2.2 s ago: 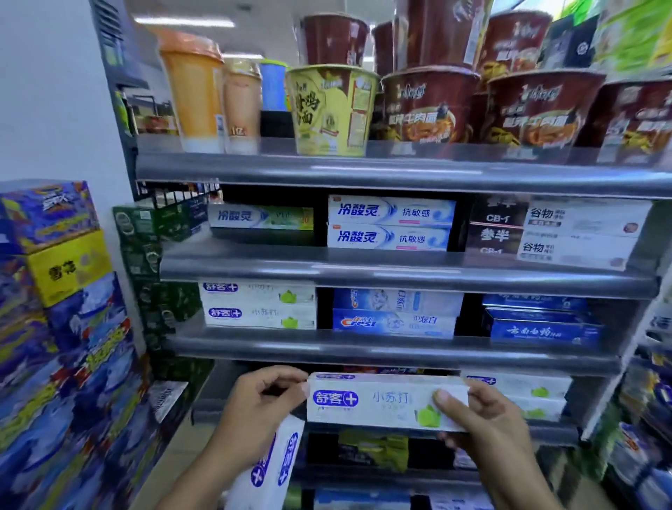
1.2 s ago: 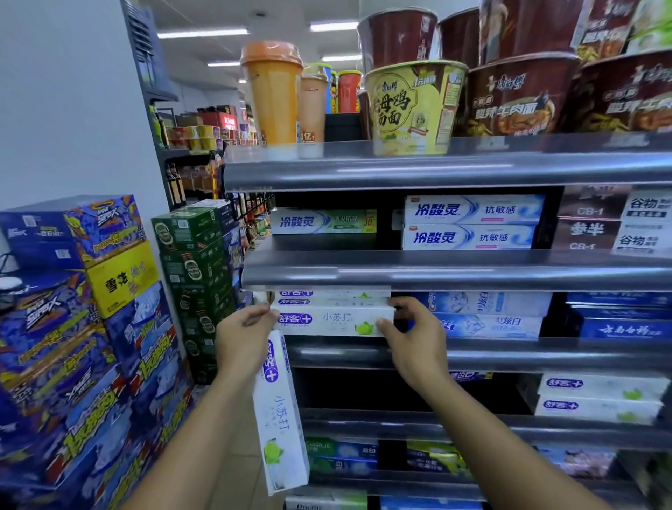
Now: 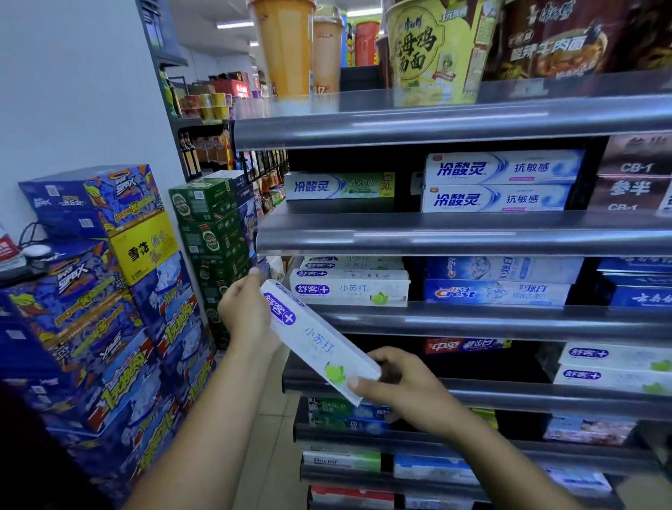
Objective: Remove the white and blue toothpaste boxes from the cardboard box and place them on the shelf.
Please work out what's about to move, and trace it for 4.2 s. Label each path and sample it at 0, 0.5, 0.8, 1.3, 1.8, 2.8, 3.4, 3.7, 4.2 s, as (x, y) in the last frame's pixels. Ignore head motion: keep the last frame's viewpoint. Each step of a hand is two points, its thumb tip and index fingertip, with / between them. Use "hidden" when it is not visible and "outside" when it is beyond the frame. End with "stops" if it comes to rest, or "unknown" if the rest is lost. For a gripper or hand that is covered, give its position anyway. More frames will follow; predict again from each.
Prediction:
white Shuke toothpaste box with lime picture: (319, 341) (347, 276) (351, 266) stops
left hand: (260, 273)/(264, 284) (284, 271)/(289, 266) (301, 271)/(297, 260) (299, 271)/(291, 265) (394, 456)/(397, 441) outside outside outside outside
right hand: (351, 380)/(361, 369) (399, 283)/(413, 282) (401, 270)/(411, 267) (398, 274)/(407, 265) (488, 430)/(488, 429) outside outside outside outside

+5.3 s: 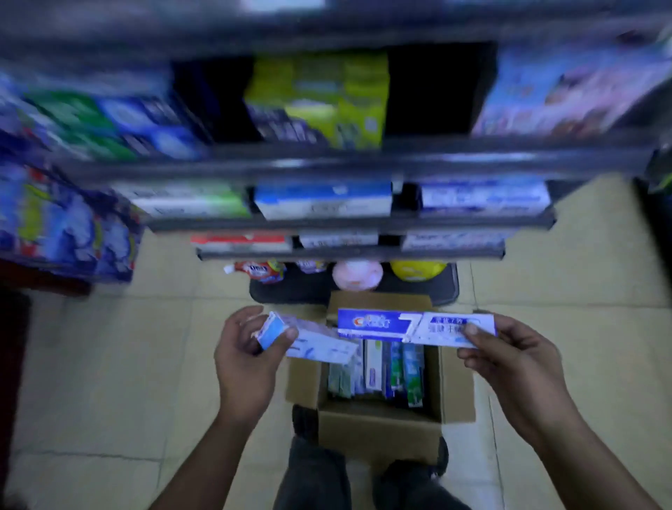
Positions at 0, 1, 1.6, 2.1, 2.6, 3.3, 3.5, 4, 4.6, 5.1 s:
white and light blue Lengsuanling toothpaste box: (310, 340) outside outside outside outside hidden hidden hidden hidden hidden
left hand: (290, 334)/(268, 316) outside unknown

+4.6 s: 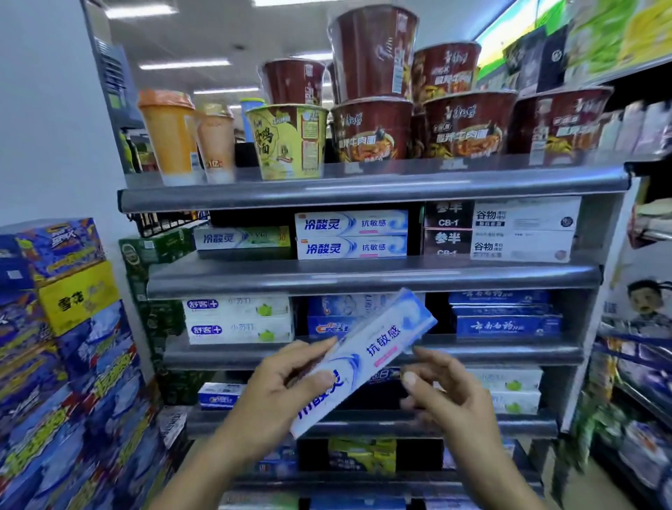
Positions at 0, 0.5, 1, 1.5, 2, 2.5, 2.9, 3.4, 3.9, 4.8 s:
white and light blue Lengsuanling toothpaste box: (359, 361) (373, 268) (352, 237) (357, 254) stops
left hand: (335, 373)/(339, 337) (320, 279)/(297, 257) (312, 239)/(295, 233) (318, 303)/(319, 299) outside outside outside outside outside outside
right hand: (391, 387)/(409, 354) (425, 259)/(446, 241) (388, 229)/(407, 217) (427, 291)/(434, 279) outside outside outside outside outside outside

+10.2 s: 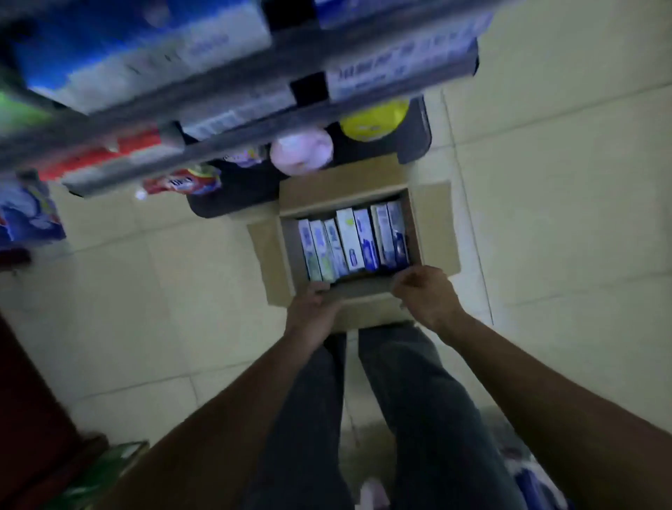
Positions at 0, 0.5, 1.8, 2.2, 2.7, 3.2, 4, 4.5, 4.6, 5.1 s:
white Shuke toothpaste box with lime picture: (350, 239) (349, 235) (413, 258) (402, 256) (298, 194) hidden hidden hidden hidden hidden
blue and white Crest toothpaste box: (366, 240) (366, 240) (367, 231) (363, 229) (218, 266) hidden hidden hidden hidden hidden
left hand: (348, 296)/(336, 288) (359, 260)/(335, 251) (377, 254)/(374, 259) (368, 256)/(363, 259) (221, 250)/(199, 236) unknown
right hand: (394, 288)/(390, 290) (375, 276)/(375, 272) (429, 251)/(432, 254) (420, 252)/(422, 255) (335, 183)/(342, 178) unknown

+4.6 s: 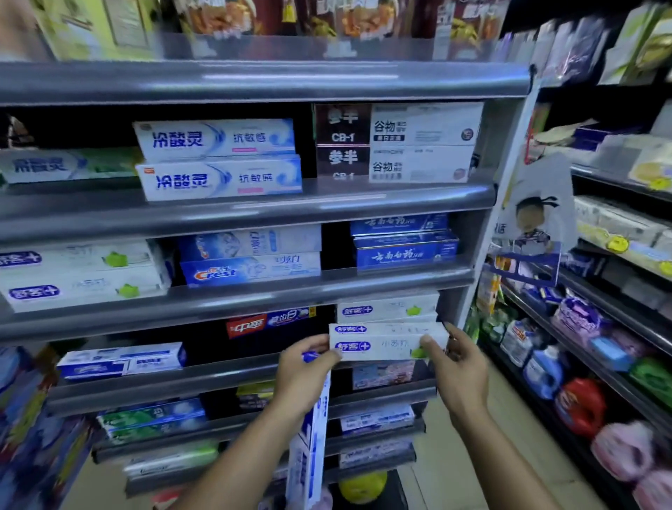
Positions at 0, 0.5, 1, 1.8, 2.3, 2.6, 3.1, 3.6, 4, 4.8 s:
white Shuke toothpaste box with lime picture: (388, 342) (389, 324) (386, 323) (393, 329) stops
blue and white Crest toothpaste box: (309, 433) (343, 418) (342, 416) (303, 435) (234, 395) (166, 448) (120, 395) (123, 346) (128, 340) hidden
left hand: (339, 352)/(336, 337) (360, 338)/(351, 319) (363, 341)/(351, 327) (302, 324)/(320, 357) (171, 434)/(181, 417) (149, 400)/(158, 370) (62, 394)/(66, 384) (68, 355)/(66, 350) (81, 360)/(66, 359) outside
right hand: (425, 335)/(442, 322) (426, 339)/(434, 310) (419, 339)/(430, 306) (299, 413)/(300, 388) (259, 382)/(265, 369) (172, 398)/(166, 388) (161, 408)/(176, 390) (164, 349)/(190, 332) (175, 340)/(181, 341) (332, 509)/(329, 506)

